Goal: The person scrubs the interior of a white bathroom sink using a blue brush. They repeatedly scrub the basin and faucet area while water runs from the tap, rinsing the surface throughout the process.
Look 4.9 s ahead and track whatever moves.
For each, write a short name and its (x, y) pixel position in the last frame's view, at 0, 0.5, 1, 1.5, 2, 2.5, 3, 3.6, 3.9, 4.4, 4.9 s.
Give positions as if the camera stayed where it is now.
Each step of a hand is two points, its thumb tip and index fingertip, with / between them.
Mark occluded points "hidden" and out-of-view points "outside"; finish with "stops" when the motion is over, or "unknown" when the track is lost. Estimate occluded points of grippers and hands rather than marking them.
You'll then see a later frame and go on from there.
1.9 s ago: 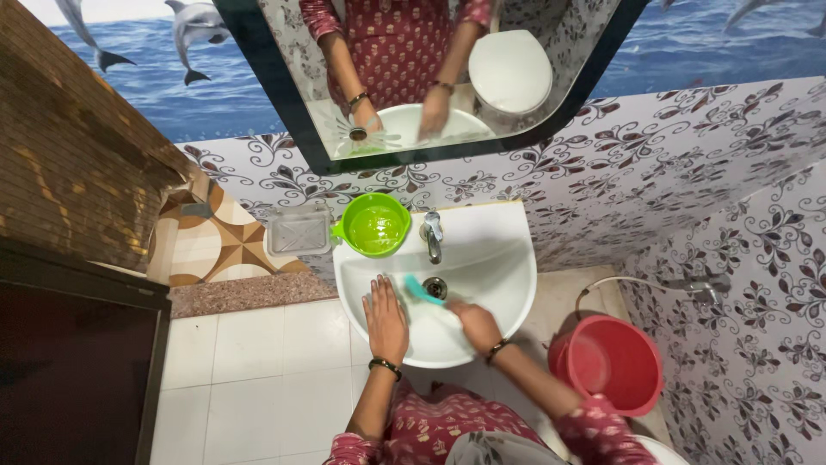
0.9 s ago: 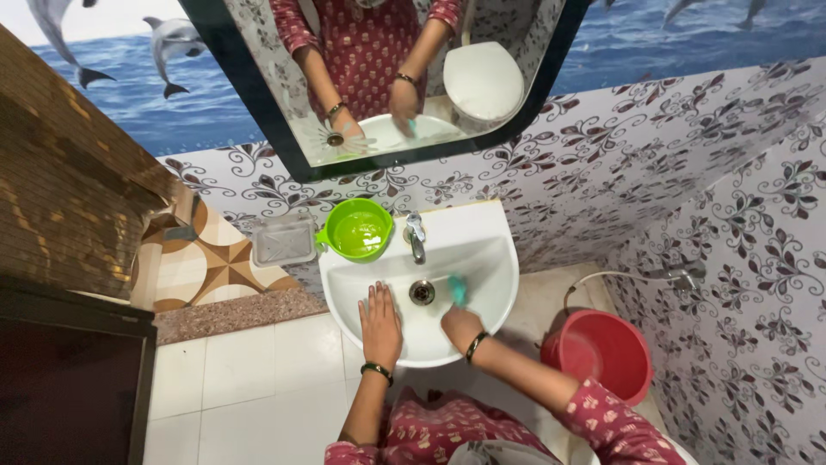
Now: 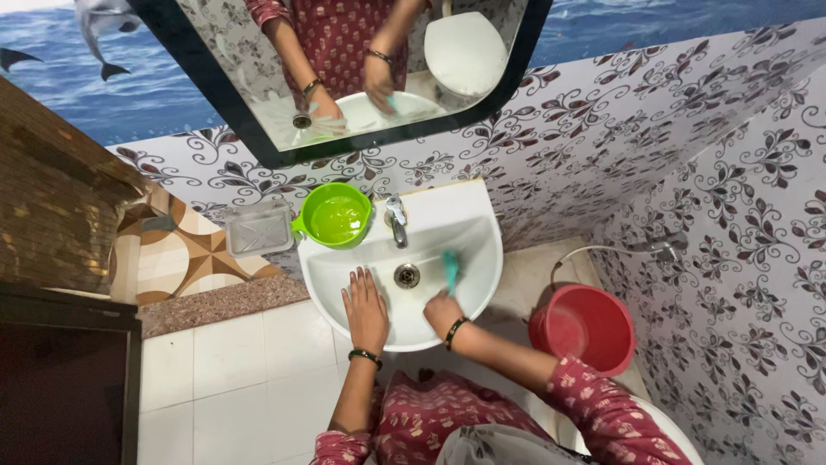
turquoise scrub brush: (450, 284) (426, 310) (430, 277) (413, 312) (435, 292) (428, 291) (411, 311) (409, 308) (429, 302) (410, 318) (419, 305)
right hand: (438, 311)/(438, 310) (435, 326)/(434, 319) (449, 296)/(444, 283) (435, 324)/(423, 316) (443, 301)/(443, 303) (430, 301)/(421, 294) (425, 319)/(422, 309) (416, 315)/(407, 303) (429, 326)/(423, 320) (410, 342)/(406, 337) (423, 322)/(417, 317)

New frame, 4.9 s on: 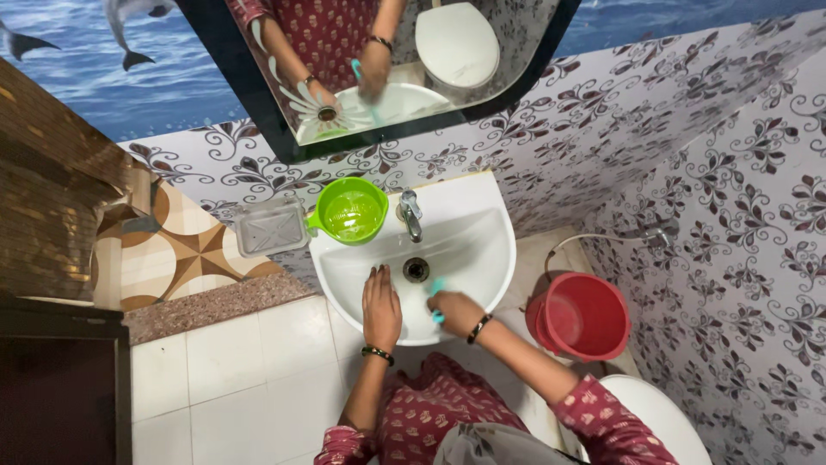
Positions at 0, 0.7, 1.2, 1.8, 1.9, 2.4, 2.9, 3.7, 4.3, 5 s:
turquoise scrub brush: (436, 300) (449, 298) (434, 304) (448, 279) (422, 306) (447, 296) (448, 300) (424, 316) (451, 291) (491, 259)
right hand: (441, 316)/(434, 312) (442, 317)/(439, 308) (447, 328)/(435, 319) (451, 305)/(443, 297) (441, 325)/(427, 317) (452, 314)/(445, 308) (452, 321)/(444, 313) (439, 328)/(429, 324) (456, 312)/(446, 304) (503, 274)/(494, 264)

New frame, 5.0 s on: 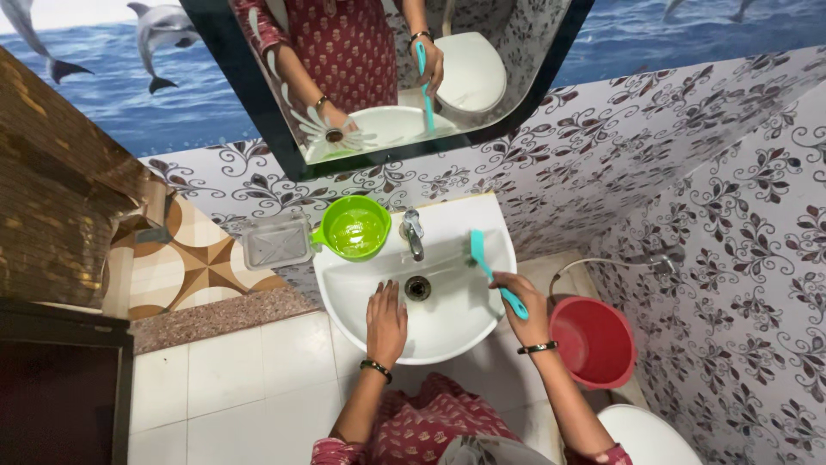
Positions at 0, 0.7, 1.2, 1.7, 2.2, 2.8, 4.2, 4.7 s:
turquoise scrub brush: (493, 276) (460, 254) (483, 240) (471, 250) (465, 256) (396, 234) (459, 247) (482, 232)
left hand: (403, 303)/(397, 281) (420, 264)/(421, 239) (419, 258)/(419, 241) (420, 256)/(421, 244) (417, 259)/(421, 240) (424, 269)/(422, 253) (421, 257)/(422, 244) (418, 262)/(421, 242)
right hand: (505, 292)/(496, 282) (480, 271)/(469, 264) (489, 269)/(477, 257) (491, 273)/(476, 263) (489, 276)/(473, 268) (412, 249)/(401, 245) (479, 262)/(469, 253) (485, 258)/(475, 245)

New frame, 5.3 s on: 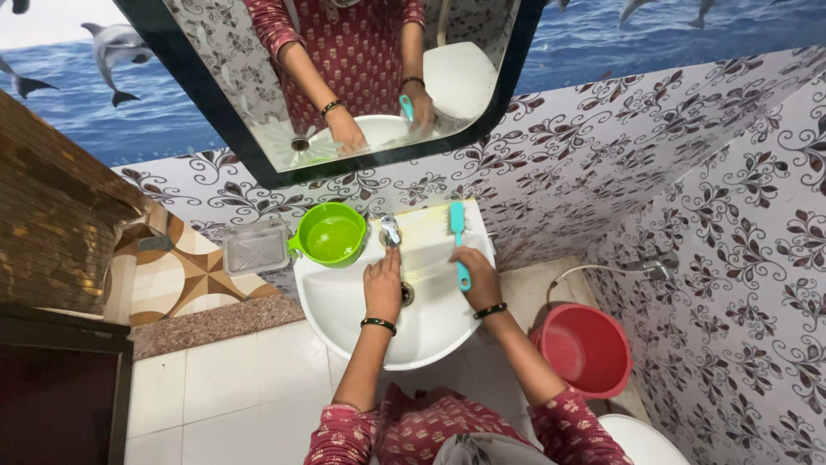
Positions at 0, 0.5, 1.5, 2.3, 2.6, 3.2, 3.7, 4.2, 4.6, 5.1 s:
turquoise scrub brush: (460, 245) (436, 263) (455, 244) (428, 263) (428, 256) (424, 265) (450, 247) (441, 269) (466, 264) (443, 247)
left hand: (390, 274)/(394, 249) (397, 269)/(394, 250) (399, 235)/(407, 240) (395, 239)/(398, 248) (394, 250)/(391, 246) (392, 265)/(392, 252) (390, 268)/(390, 249) (390, 266)/(389, 245) (391, 270)/(390, 248) (390, 275)/(391, 248)
right hand: (463, 275)/(450, 261) (457, 284)/(443, 276) (456, 278)/(447, 268) (445, 284)/(434, 277) (447, 276)/(436, 267) (448, 284)/(432, 275) (453, 279)/(439, 266) (457, 300)/(443, 288) (469, 293)/(455, 281) (456, 277)/(441, 263)

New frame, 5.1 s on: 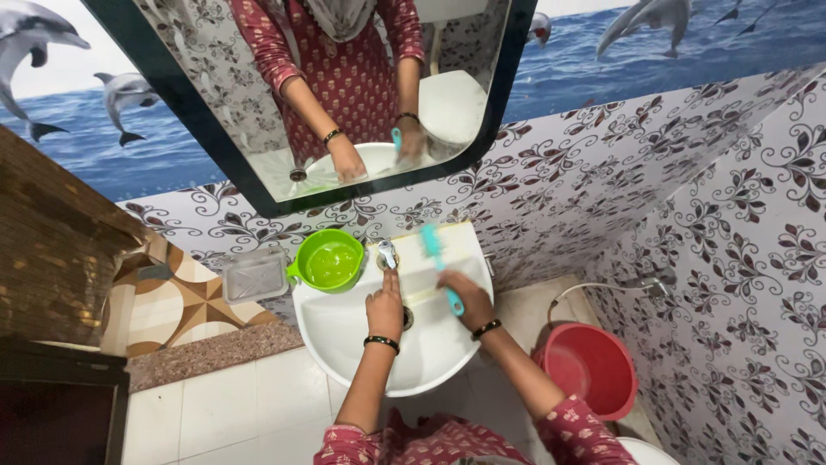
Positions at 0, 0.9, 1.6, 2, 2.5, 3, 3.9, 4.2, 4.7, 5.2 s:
turquoise scrub brush: (441, 270) (444, 281) (455, 269) (427, 280) (475, 266) (439, 292) (441, 278) (438, 294) (441, 293) (457, 267)
right hand: (455, 300)/(440, 286) (462, 312)/(444, 299) (463, 302)/(445, 286) (449, 299)/(437, 289) (478, 296)/(465, 283) (459, 317)/(443, 306) (457, 308)/(439, 294) (460, 324)/(441, 311) (461, 324)/(443, 307) (462, 298)/(445, 284)

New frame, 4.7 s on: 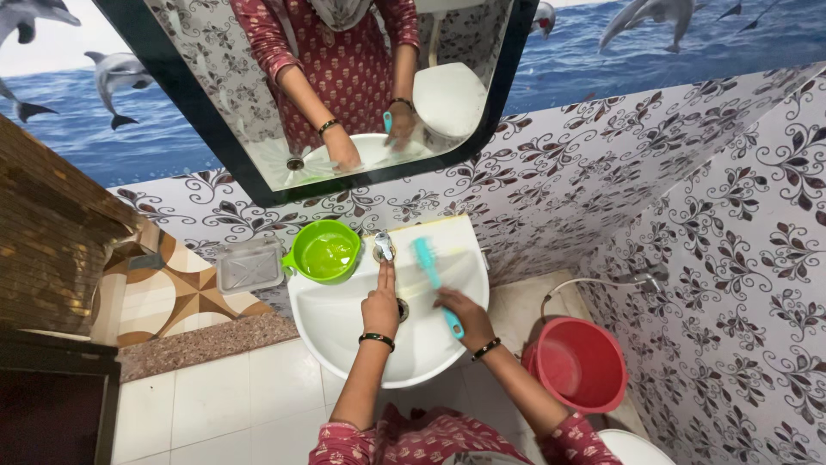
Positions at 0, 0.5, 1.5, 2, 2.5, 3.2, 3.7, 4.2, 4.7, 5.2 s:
turquoise scrub brush: (438, 285) (453, 259) (435, 284) (452, 267) (425, 271) (457, 264) (433, 283) (459, 265) (431, 289) (450, 279)
right hand: (457, 316)/(439, 299) (458, 290)/(441, 276) (457, 313)/(438, 299) (458, 294)/(443, 282) (443, 290)/(429, 283) (460, 295)/(448, 280) (457, 306)/(441, 292) (462, 295)/(445, 279) (455, 317)/(436, 304) (462, 313)/(446, 296)

